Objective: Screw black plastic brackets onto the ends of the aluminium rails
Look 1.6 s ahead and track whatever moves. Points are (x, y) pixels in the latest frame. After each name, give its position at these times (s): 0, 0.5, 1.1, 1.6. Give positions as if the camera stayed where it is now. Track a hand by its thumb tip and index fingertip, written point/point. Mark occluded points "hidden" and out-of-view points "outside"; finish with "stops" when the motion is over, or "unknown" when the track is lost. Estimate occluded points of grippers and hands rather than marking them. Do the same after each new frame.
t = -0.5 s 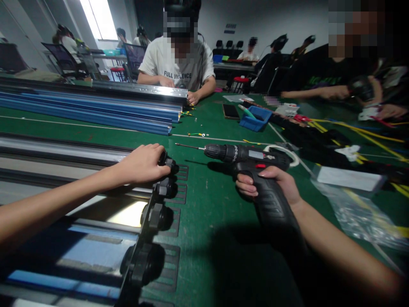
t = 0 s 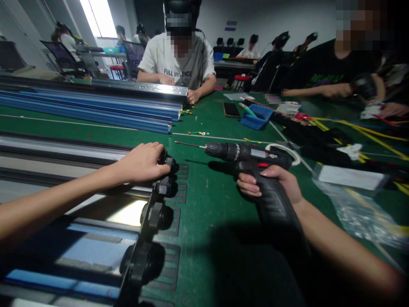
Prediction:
right hand: (264, 173)/(256, 181) (261, 172)/(256, 182) (261, 172)/(257, 183) (257, 172)/(248, 183)

